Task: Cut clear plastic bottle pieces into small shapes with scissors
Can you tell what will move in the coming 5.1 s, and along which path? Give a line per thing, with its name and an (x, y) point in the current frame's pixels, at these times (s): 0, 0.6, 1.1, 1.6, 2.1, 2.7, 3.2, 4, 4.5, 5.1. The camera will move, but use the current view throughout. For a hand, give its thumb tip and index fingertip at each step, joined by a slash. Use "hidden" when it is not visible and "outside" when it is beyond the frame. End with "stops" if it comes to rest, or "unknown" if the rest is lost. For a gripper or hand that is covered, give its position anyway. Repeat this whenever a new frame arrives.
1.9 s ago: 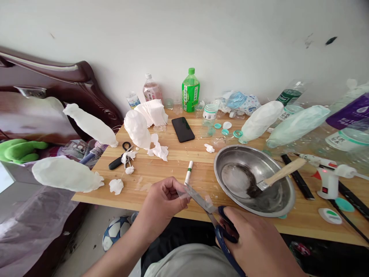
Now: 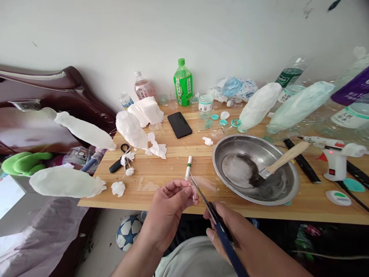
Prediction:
blue-handled scissors: (214, 219) (217, 220) (216, 218) (215, 218) (215, 216) (215, 210) (218, 211) (223, 213) (221, 212) (226, 218)
small clear plastic piece: (195, 190) (196, 183) (198, 187) (196, 187) (197, 187) (197, 188) (200, 187) (202, 193) (202, 194) (203, 197)
left hand: (193, 187)/(191, 188) (191, 182)/(188, 183) (194, 187)/(192, 190) (197, 189)/(190, 190) (200, 187)/(193, 189) (200, 186)/(193, 187) (203, 189)/(195, 192) (204, 196)/(196, 196) (202, 192)/(201, 197) (207, 199)/(204, 201)
right hand: (211, 231)/(206, 223) (220, 241)/(217, 236) (220, 236)/(214, 229) (219, 233)/(213, 225) (220, 231)/(214, 221) (217, 224)/(215, 220) (220, 226)/(214, 216) (225, 225)/(221, 219) (228, 223)/(223, 215) (234, 227)/(229, 222)

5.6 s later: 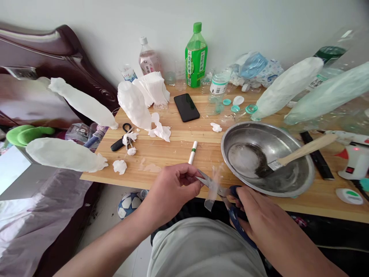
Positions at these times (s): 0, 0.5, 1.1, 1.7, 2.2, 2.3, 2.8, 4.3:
blue-handled scissors: (228, 199) (227, 198) (221, 204) (215, 214) (213, 205) (213, 205) (211, 198) (215, 196)
small clear plastic piece: (203, 179) (199, 178) (186, 168) (186, 176) (196, 180) (196, 180) (198, 172) (190, 171)
left hand: (203, 183)/(206, 182) (198, 180)/(197, 169) (188, 167)/(184, 172) (189, 172)/(183, 180) (201, 177)/(196, 181) (199, 176)/(196, 181) (199, 171)/(197, 182) (195, 168)/(193, 172)
right hand: (241, 210)/(236, 206) (238, 207)/(235, 207) (218, 216)/(221, 198) (211, 230)/(209, 229) (205, 212)/(208, 211) (207, 211)/(210, 212) (214, 203)/(217, 197) (219, 196)/(221, 202)

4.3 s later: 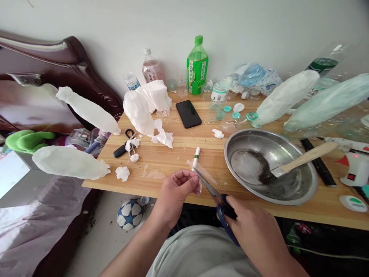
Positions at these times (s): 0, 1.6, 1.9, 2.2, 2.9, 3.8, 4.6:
blue-handled scissors: (220, 204) (220, 222) (217, 217) (218, 214) (217, 208) (211, 215) (214, 212)
small clear plastic piece: (195, 178) (182, 173) (190, 178) (194, 181) (199, 182) (193, 176) (197, 175)
left hand: (201, 176)/(198, 180) (186, 174)/(184, 178) (191, 173)/(192, 175) (196, 174)/(193, 176) (205, 179)/(200, 180) (189, 175)/(189, 173) (193, 178)/(193, 178)
right hand: (225, 204)/(226, 210) (216, 239)/(213, 228) (211, 236)/(210, 228) (210, 230)/(213, 230) (209, 211)/(212, 216) (204, 228)/(207, 227) (203, 215)/(207, 222)

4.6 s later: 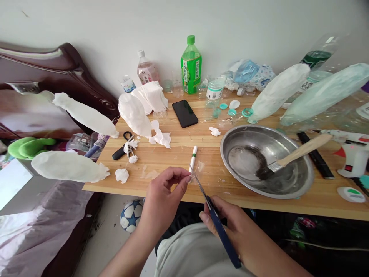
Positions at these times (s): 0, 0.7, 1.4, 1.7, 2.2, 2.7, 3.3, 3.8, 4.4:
blue-handled scissors: (211, 209) (211, 209) (211, 212) (224, 212) (219, 202) (213, 208) (221, 223) (224, 228) (219, 209)
small clear plastic piece: (193, 174) (188, 172) (182, 182) (176, 174) (173, 176) (179, 175) (183, 174) (192, 178) (189, 175)
left hand: (189, 177)/(189, 176) (188, 175)/(187, 174) (182, 178)/(179, 174) (175, 172)/(173, 168) (177, 175)/(175, 164) (182, 175)/(180, 169) (183, 169)/(183, 164) (192, 172)/(191, 175) (187, 172)/(189, 169)
right hand: (199, 212)/(204, 219) (200, 211)/(212, 222) (201, 220)/(205, 221) (228, 216)/(216, 198) (223, 210)/(217, 194) (215, 223)/(205, 207) (213, 225)/(212, 229) (228, 238)/(210, 202) (229, 226)/(222, 218)

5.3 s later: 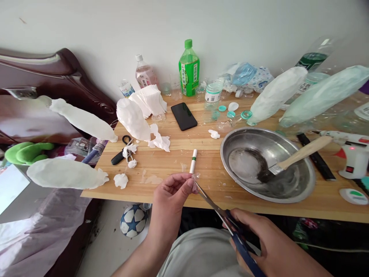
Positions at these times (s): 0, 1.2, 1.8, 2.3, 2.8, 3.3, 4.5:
blue-handled scissors: (226, 220) (224, 215) (224, 213) (219, 212) (220, 212) (224, 208) (221, 215)
small clear plastic piece: (195, 180) (198, 185) (200, 188) (199, 189) (201, 191) (201, 189) (196, 191)
left hand: (193, 179)/(192, 176) (203, 184)/(200, 185) (207, 190)/(202, 189) (203, 186)/(201, 191) (203, 185)/(203, 191) (202, 185)/(201, 187) (201, 190)/(198, 190)
right hand: (238, 248)/(232, 239) (230, 229)/(225, 222) (226, 225)/(224, 219) (224, 227)/(221, 221) (223, 225)/(220, 220) (227, 217)/(227, 219) (223, 230)/(220, 221)

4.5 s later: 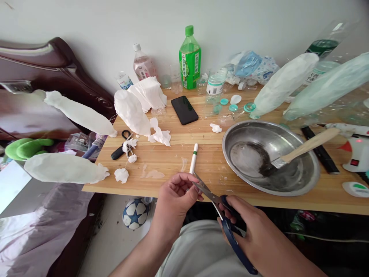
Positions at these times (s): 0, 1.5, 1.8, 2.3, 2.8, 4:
blue-handled scissors: (221, 209) (221, 206) (222, 205) (225, 208) (227, 206) (230, 202)
small clear plastic piece: (197, 185) (197, 179) (200, 183) (201, 182) (204, 183) (180, 177)
left hand: (202, 184)/(198, 183) (200, 180)/(196, 182) (201, 181)/(199, 183) (204, 181)/(202, 182) (208, 178)/(203, 181) (183, 173)/(179, 166)
right hand: (224, 222)/(220, 214) (223, 218)/(218, 209) (225, 217)/(220, 205) (227, 219)/(223, 211) (229, 217)/(226, 213) (235, 211)/(233, 204)

